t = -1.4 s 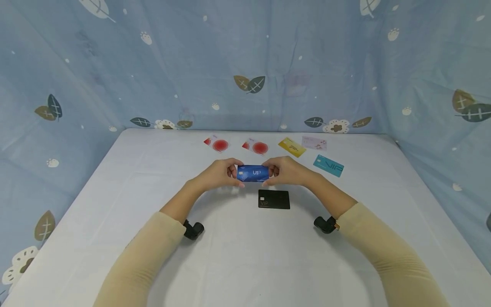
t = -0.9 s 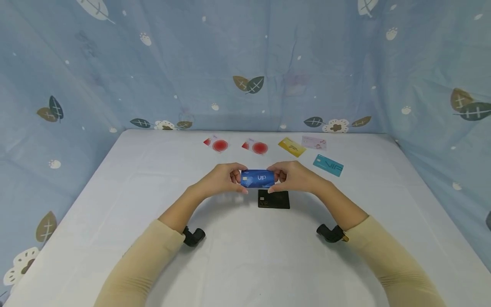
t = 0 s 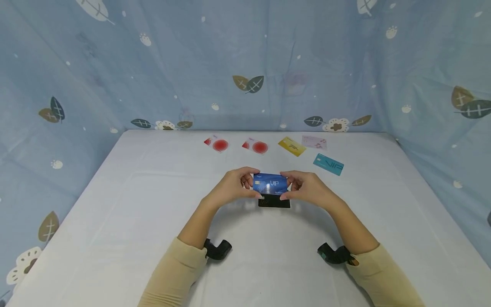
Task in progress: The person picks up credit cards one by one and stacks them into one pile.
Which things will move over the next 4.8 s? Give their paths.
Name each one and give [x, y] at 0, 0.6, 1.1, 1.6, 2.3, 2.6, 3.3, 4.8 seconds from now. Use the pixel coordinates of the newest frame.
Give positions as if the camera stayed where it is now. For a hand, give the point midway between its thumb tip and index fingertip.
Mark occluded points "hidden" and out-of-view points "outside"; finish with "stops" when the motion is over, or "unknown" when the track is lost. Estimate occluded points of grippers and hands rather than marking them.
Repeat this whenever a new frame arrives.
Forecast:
dark blue VIP card: [270, 184] [272, 188] [271, 190] [273, 195] [273, 198] [274, 198] [275, 198] [280, 195]
left hand: [259, 186] [263, 190] [264, 193] [264, 198] [262, 199] [262, 200] [261, 200] [273, 179]
right hand: [279, 187] [284, 191] [285, 194] [284, 198] [283, 200] [283, 201] [284, 200] [300, 177]

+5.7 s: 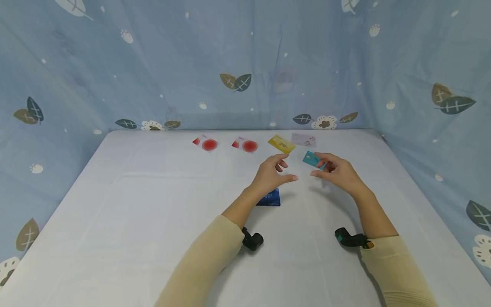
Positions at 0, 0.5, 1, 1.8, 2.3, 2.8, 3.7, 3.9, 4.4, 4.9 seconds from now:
left hand: [292, 165] [300, 153] [305, 157] [312, 167] [308, 168] [303, 168] [304, 170] [305, 169] [306, 167] [306, 164]
right hand: [313, 164] [322, 161] [329, 160] [326, 165] [324, 167] [322, 171] stops

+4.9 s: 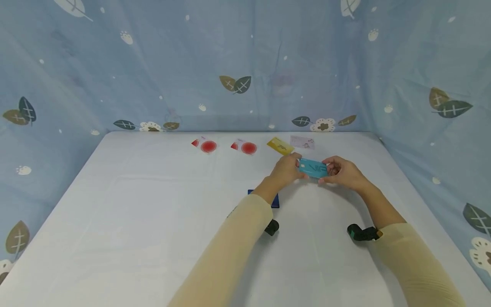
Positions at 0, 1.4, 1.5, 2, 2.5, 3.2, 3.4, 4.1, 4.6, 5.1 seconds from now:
teal VIP card: [313, 168] [299, 172] [297, 173] [290, 174] [283, 176] [272, 181] [270, 183] [266, 190] [263, 197] [263, 198]
left hand: [305, 166] [291, 173] [290, 173] [282, 175] [274, 179] [263, 183] [260, 185] [255, 193] [251, 199] [251, 201]
right hand: [321, 173] [308, 176] [307, 176] [299, 177] [292, 180] [282, 185] [279, 187] [275, 194] [273, 200] [273, 202]

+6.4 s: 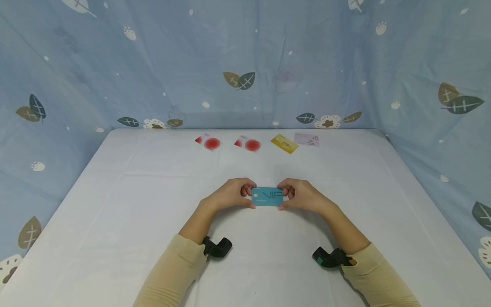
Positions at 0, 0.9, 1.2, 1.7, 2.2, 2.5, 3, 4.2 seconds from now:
left hand: [254, 198] [252, 193] [250, 187] [237, 172] [223, 160] [215, 154] [202, 150] [199, 148]
right hand: [277, 200] [278, 198] [279, 192] [271, 180] [262, 168] [254, 163] [237, 158] [217, 155]

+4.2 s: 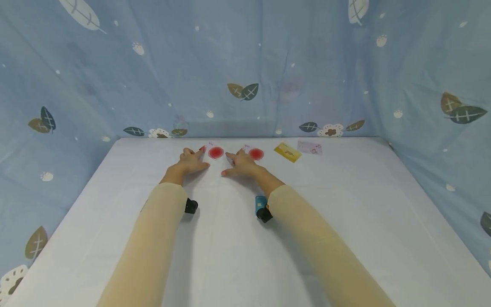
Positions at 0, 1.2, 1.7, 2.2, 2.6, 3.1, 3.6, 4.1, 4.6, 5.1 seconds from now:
white card with red circle: [212, 151] [214, 156] [215, 158] [214, 160] [213, 164] stops
left hand: [203, 156] [204, 157] [203, 162] [201, 165] [201, 161] [203, 168] stops

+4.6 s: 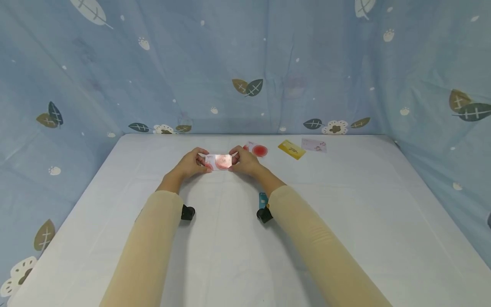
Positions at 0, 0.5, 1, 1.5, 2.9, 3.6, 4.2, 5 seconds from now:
white card with red circle: [218, 162] [219, 163] [220, 163] [223, 162] [235, 170] [247, 175] [258, 179] [272, 185]
left hand: [206, 161] [208, 163] [209, 164] [212, 163] [223, 173] [235, 177] [246, 182] [261, 188]
right hand: [227, 162] [225, 164] [227, 165] [232, 163] [245, 173] [259, 177] [270, 182] [284, 189]

